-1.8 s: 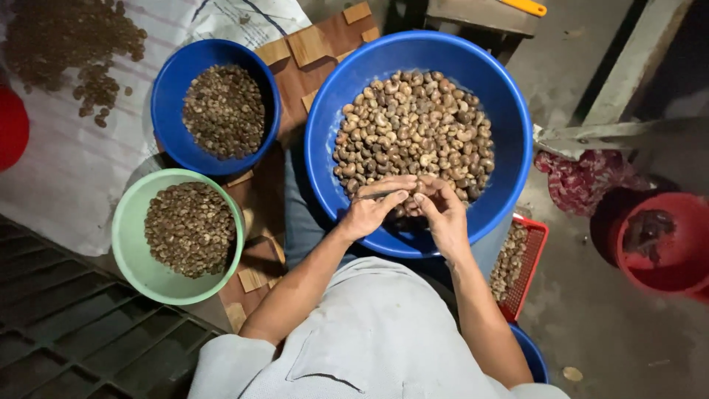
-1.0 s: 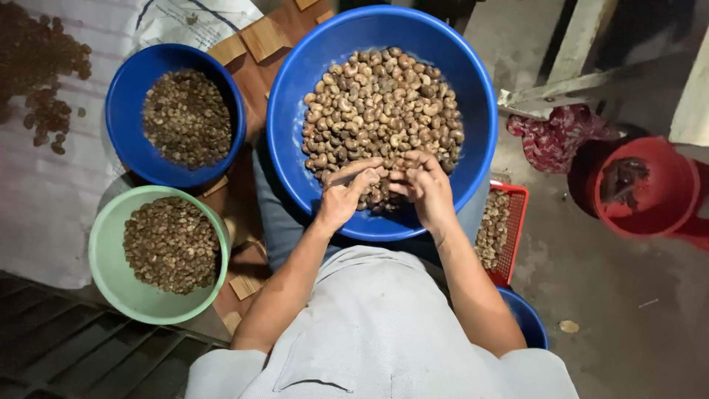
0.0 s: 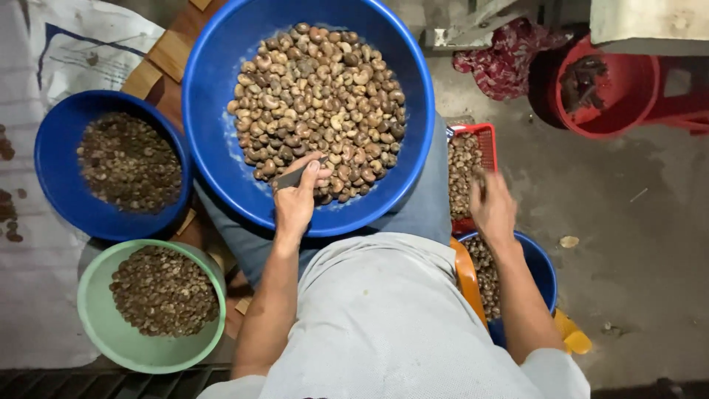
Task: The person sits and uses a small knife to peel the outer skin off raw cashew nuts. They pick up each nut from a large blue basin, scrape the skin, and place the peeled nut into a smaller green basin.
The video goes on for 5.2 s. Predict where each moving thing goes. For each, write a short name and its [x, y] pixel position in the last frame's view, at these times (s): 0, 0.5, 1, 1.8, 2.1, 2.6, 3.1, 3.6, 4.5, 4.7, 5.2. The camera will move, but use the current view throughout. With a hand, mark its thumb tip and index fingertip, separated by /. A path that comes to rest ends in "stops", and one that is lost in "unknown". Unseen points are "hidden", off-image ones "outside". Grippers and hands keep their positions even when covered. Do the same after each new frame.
cashew nut: hidden hidden [327, 152] [326, 157] [329, 156] [327, 157] [330, 159] [334, 158] [333, 154] [333, 156] [476, 186]
right hand: [475, 185]/[475, 173] [345, 131]/[335, 118] [335, 155]/[336, 146] [331, 161]/[328, 150] [332, 159]/[331, 150] [331, 158]/[333, 146] [333, 159]/[334, 149] [333, 164]/[341, 137] [334, 167]/[336, 136] [329, 167]/[329, 147] [469, 188]/[477, 184]

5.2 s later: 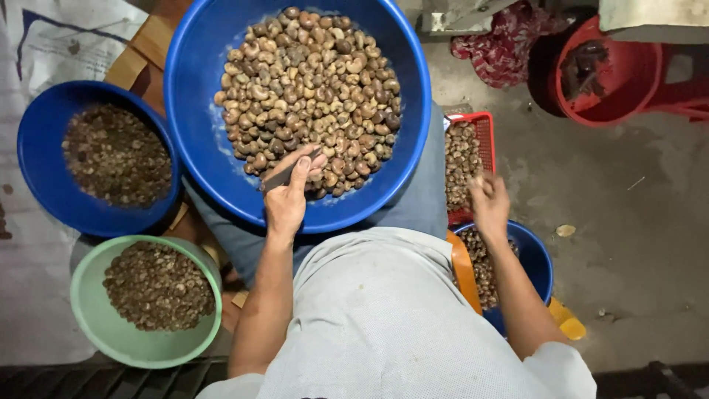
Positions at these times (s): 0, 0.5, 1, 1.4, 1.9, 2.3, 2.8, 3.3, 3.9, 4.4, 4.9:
left hand: [305, 159]/[315, 147] [312, 156]/[319, 145] [310, 159]/[314, 147] [312, 153]/[312, 144] [305, 153]/[305, 144] [300, 149]/[300, 139] [306, 155]/[311, 143] [301, 156]/[303, 143] stops
right hand: [471, 182]/[480, 177] [492, 246]/[505, 247] [463, 156]/[465, 150] [317, 156]/[324, 106] [317, 146]/[319, 139] [321, 141]/[322, 140] [334, 153]/[326, 136] [328, 152]/[319, 141] [329, 152]/[325, 140] [329, 145]/[323, 136] [328, 145]/[321, 135]

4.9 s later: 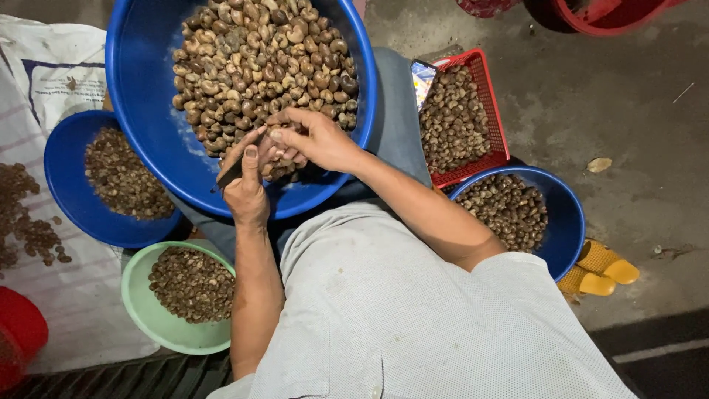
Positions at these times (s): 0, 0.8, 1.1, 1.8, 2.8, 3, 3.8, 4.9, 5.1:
right hand: [276, 133]/[272, 124] [280, 139]/[276, 123] [281, 140]/[277, 124] [278, 143]/[277, 124] [274, 144]/[278, 129] [274, 146]/[280, 132] [275, 151]/[286, 133] [276, 139]/[281, 131] [283, 134]/[284, 121]

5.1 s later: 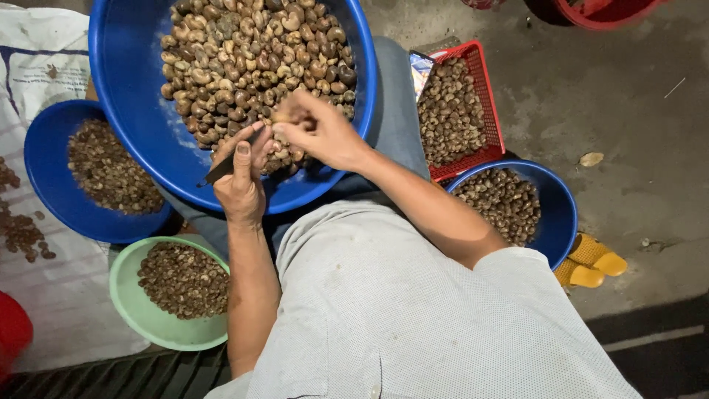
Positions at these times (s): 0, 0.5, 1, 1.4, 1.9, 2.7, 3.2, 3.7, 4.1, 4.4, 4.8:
small dark knife: [224, 166] [232, 162] [242, 161] [242, 163] [235, 167] [235, 169] [232, 174] [231, 172] [234, 168] stops
left hand: [241, 144]/[249, 130] [250, 140]/[258, 127] [261, 143]/[271, 132] [258, 145]/[266, 132] [252, 144]/[261, 127] [256, 143]/[263, 131] [258, 147]/[263, 134] [254, 146]/[257, 132] [255, 144]/[260, 129] stops
right hand: [280, 129]/[281, 116] [479, 136]/[498, 140] [420, 112]/[418, 92] [325, 115]/[320, 110] [277, 129]/[270, 118] [278, 138]/[271, 121] [285, 125]/[279, 122] [283, 127]/[277, 119] [281, 133]/[284, 124] [284, 133]/[279, 118] [281, 126]/[272, 113]

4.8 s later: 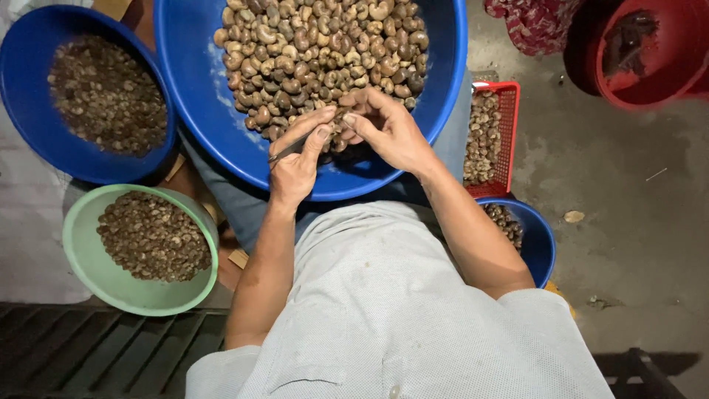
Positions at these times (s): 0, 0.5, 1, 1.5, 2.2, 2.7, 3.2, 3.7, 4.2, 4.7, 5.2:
small dark knife: [294, 146] [292, 145] [287, 141] [292, 145] [306, 156] [320, 153] [320, 151] [312, 141] [299, 140] [294, 141] [300, 142]
left hand: [324, 127]/[332, 112] [322, 125]/[333, 113] [319, 122]/[327, 110] [318, 127]/[327, 115] [335, 134]/[332, 122] [344, 134]/[342, 119] [344, 128]/[344, 116] [339, 123]/[338, 112] [326, 124]/[331, 112] [318, 120]/[326, 102] [331, 123]/[338, 110]
right hand: [350, 117]/[343, 101] [345, 127]/[344, 103] [356, 119]/[353, 98] [486, 176]/[486, 176] [486, 219]/[483, 236] [485, 225]/[485, 234] [500, 228]/[499, 226] [524, 150]/[528, 141] [373, 91]/[372, 84] [349, 110]/[356, 107] [355, 121]/[336, 98]

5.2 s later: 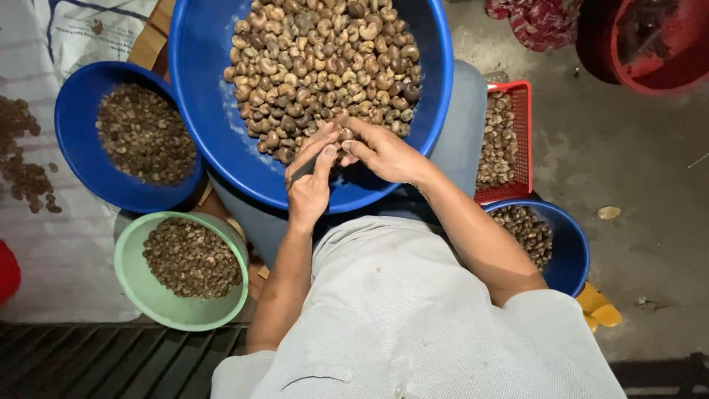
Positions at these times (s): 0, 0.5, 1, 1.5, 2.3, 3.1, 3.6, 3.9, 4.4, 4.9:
small dark knife: [305, 167] [300, 166] [292, 166] [294, 165] [292, 168] [290, 167] [296, 167] [300, 167] [308, 164] [295, 165]
cashew nut: [346, 135] [343, 132] [338, 132] [342, 129] [340, 130] [381, 122] hidden hidden hidden hidden
left hand: [329, 147]/[336, 134] [322, 142]/[332, 128] [315, 142]/[320, 128] [315, 144]/[322, 129] [316, 145]/[323, 129] [312, 144]/[322, 129] [318, 145]/[330, 135] [322, 147]/[331, 137] [325, 150]/[332, 135] [308, 143]/[315, 125]
right hand: [352, 142]/[334, 123] [349, 137]/[334, 112] [350, 138]/[337, 123] [347, 135]/[336, 117] [341, 139]/[340, 126] [373, 124]/[374, 114] [517, 216]/[520, 234] [529, 188]/[533, 192] [369, 85]/[352, 69] [354, 110]/[350, 106]

